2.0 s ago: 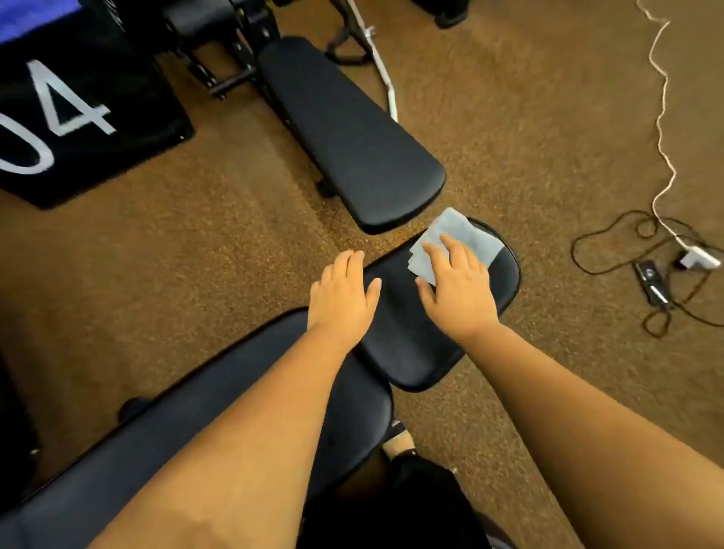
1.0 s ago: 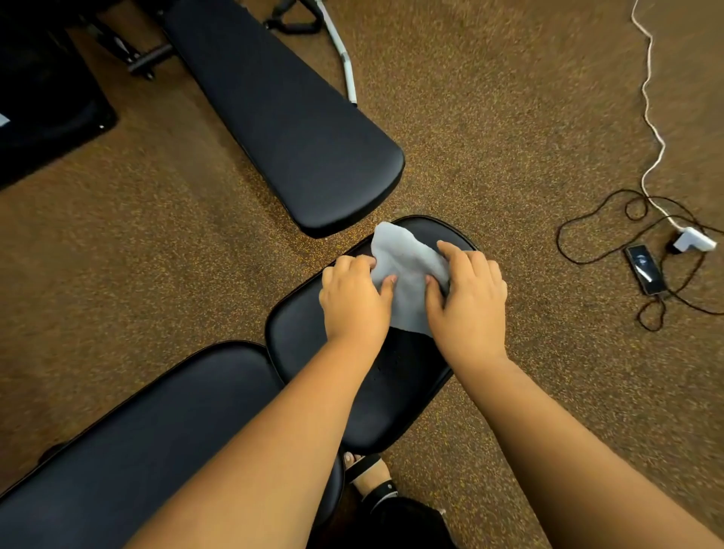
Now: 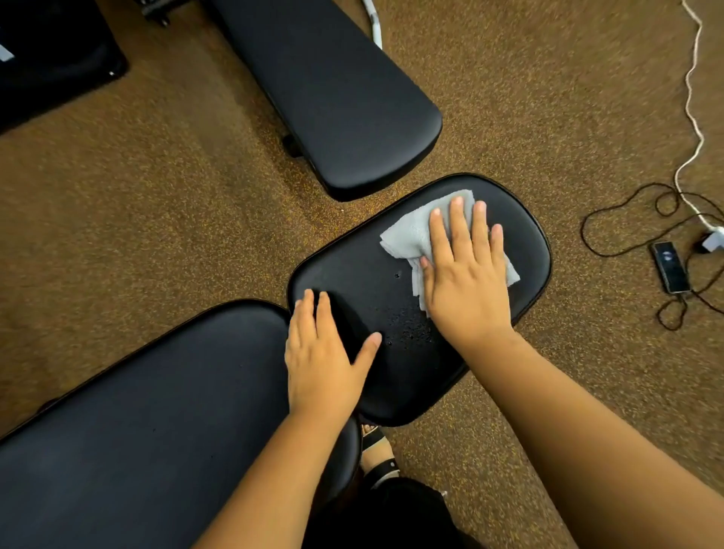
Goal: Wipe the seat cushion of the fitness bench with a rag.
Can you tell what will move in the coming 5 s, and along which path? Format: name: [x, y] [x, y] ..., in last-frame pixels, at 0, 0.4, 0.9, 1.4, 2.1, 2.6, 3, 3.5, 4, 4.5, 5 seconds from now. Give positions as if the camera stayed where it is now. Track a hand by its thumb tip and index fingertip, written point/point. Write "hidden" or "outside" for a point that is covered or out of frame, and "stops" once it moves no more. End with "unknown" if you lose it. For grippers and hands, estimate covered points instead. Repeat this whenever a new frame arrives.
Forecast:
light gray rag: [446, 249] [456, 231] [468, 234] [434, 288] [432, 273] [405, 271] [365, 287] [378, 249] [422, 252] [429, 347] [417, 340]
left hand: [377, 331]/[320, 290] [377, 378]/[297, 313] [376, 388]/[300, 315] [376, 388]/[300, 317] [375, 390]/[300, 316] [375, 390]/[298, 316] [376, 389]/[299, 318] [375, 388]/[296, 318] [378, 419]/[318, 366] [350, 404]/[315, 354] [350, 401]/[316, 356]
right hand: [427, 255]/[441, 213] [442, 239]/[457, 194] [444, 245]/[464, 204] [420, 299]/[414, 259] [419, 271]/[425, 233] [377, 284]/[373, 250] [335, 302]/[333, 264] [355, 253]/[355, 219] [401, 253]/[400, 217] [419, 357]/[403, 313] [398, 343]/[399, 303]

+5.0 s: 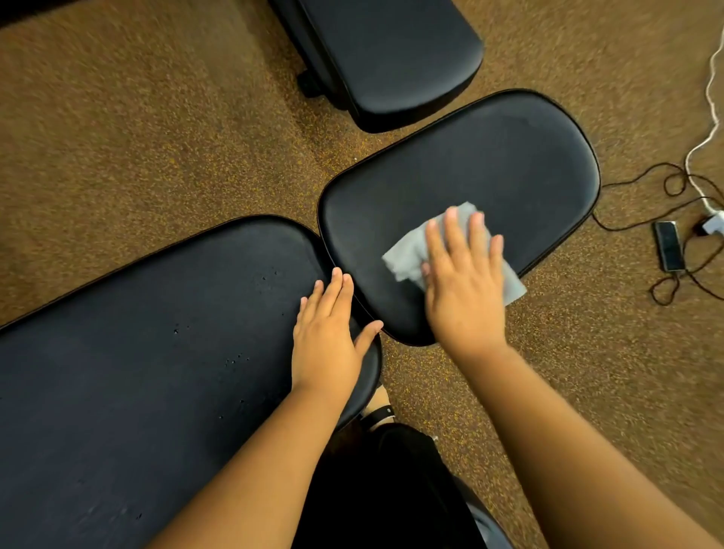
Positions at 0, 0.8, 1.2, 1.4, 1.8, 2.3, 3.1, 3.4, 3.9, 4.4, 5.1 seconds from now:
light gray rag: [452, 260] [444, 267] [546, 174] [500, 179] [453, 259] [462, 191] [400, 228] [420, 301] [368, 236] [448, 189] [477, 161]
left hand: [378, 317]/[344, 272] [378, 320]/[345, 274] [378, 321]/[345, 275] [377, 320]/[344, 274] [378, 320]/[345, 274] [379, 321]/[344, 275] [335, 339]/[276, 281] stops
right hand: [432, 262]/[437, 222] [414, 275]/[417, 234] [529, 167]/[552, 127] [469, 178]/[490, 138] [428, 262]/[432, 220] [432, 194]/[446, 154] [374, 237]/[381, 194] [400, 312]/[390, 270] [344, 247]/[344, 206] [419, 184]/[433, 143] [450, 159]/[460, 118]

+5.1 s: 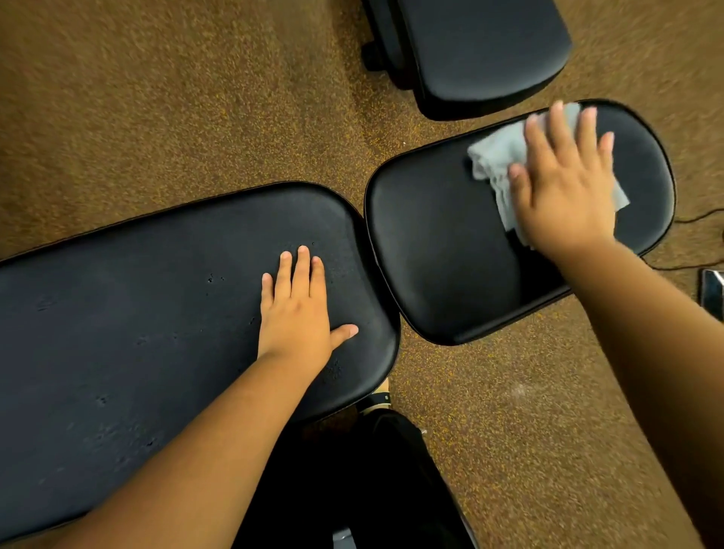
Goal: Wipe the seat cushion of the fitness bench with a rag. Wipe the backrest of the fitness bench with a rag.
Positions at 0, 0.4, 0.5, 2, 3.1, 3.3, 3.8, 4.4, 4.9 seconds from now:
light gray rag: [545, 170] [432, 212] [458, 214] [409, 278] [299, 317] [299, 308] [291, 280] [305, 242] [338, 313]
left hand: [358, 318]/[313, 251] [359, 318]/[313, 251] [358, 318]/[314, 251] [343, 310]/[295, 246] [247, 372]/[183, 288] stops
right hand: [518, 163]/[538, 121] [407, 219]/[412, 180] [433, 224]/[434, 183] [394, 271]/[396, 239] [277, 320]/[276, 282] [274, 309]/[274, 272] [268, 284]/[273, 246] [280, 234]/[289, 201] [315, 312]/[326, 275]

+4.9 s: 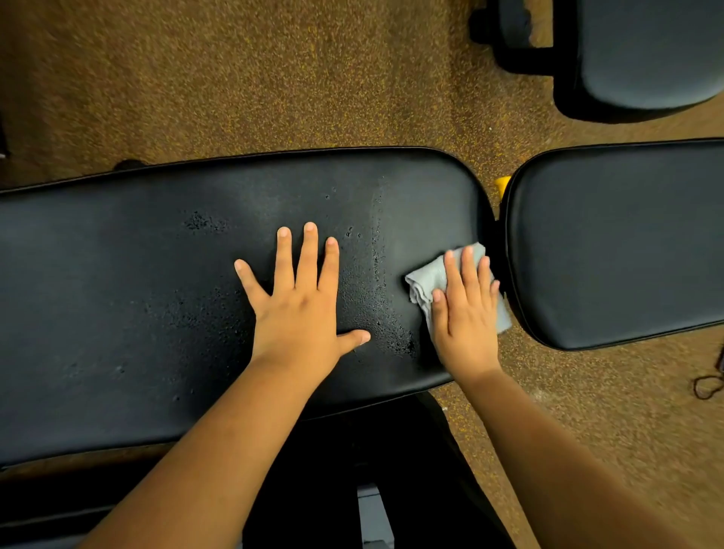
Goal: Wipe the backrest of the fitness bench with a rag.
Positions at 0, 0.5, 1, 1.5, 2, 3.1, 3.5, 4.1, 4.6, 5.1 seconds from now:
light gray rag: [458, 294] [448, 228] [441, 303] [426, 340] [434, 297] [389, 362] [374, 280] [356, 298] [361, 348] [358, 226]
left hand: [373, 331]/[327, 236] [371, 332]/[326, 236] [371, 330]/[327, 235] [373, 330]/[328, 236] [374, 331]/[328, 235] [310, 388]/[258, 291] [305, 380]/[251, 288] stops
right hand: [438, 289]/[449, 254] [430, 225]/[443, 191] [419, 296]/[429, 259] [404, 342]/[412, 300] [411, 293]/[422, 256] [362, 367]/[374, 319] [346, 284]/[360, 242] [326, 303]/[338, 257] [333, 356]/[344, 307] [328, 227]/[342, 186]

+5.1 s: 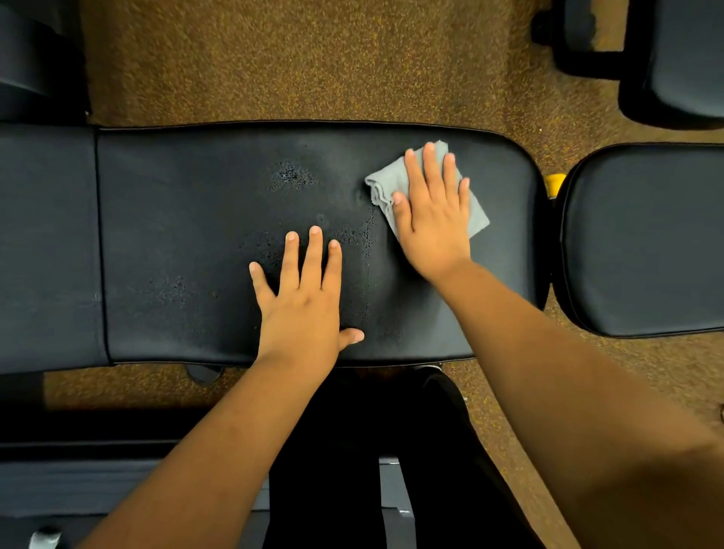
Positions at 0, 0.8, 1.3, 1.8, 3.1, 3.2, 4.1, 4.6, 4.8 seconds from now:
light gray rag: [425, 197] [453, 177] [447, 291] [463, 211] [508, 269] [507, 240] [479, 184] [425, 250] [423, 199]
left hand: [365, 327]/[330, 236] [366, 326]/[330, 236] [365, 327]/[330, 236] [373, 317]/[340, 229] [422, 294]/[417, 221] [422, 294]/[417, 221] [420, 282]/[412, 224] [332, 270]/[313, 222] [320, 266]/[295, 215]
right hand: [400, 194]/[414, 159] [428, 160]/[445, 127] [421, 292]/[435, 253] [439, 205]/[453, 172] [486, 265]/[501, 233] [488, 236]/[501, 207] [457, 166]/[476, 137] [395, 254]/[407, 213] [394, 193]/[409, 156]

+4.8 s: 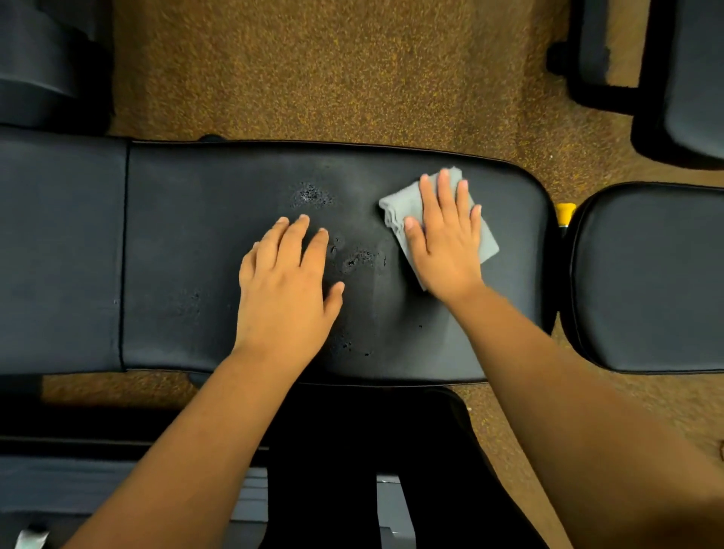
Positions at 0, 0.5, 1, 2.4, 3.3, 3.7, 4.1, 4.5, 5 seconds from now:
light gray rag: [438, 224] [400, 236] [405, 183] [412, 274] [386, 231] [401, 354] [358, 323] [362, 340] [374, 346]
left hand: [334, 285]/[313, 234] [323, 283]/[300, 234] [316, 273]/[289, 223] [321, 303]/[311, 263] [329, 288]/[307, 244] [304, 303]/[286, 255] [275, 330]/[259, 283] [260, 341]/[248, 299] [235, 334]/[219, 291]
right hand: [409, 218]/[426, 181] [372, 243]/[381, 201] [378, 169]/[397, 135] [384, 278]/[394, 237] [358, 241]/[363, 196] [375, 374]/[373, 328] [327, 343]/[326, 297] [331, 359]/[329, 311] [349, 367]/[342, 321]

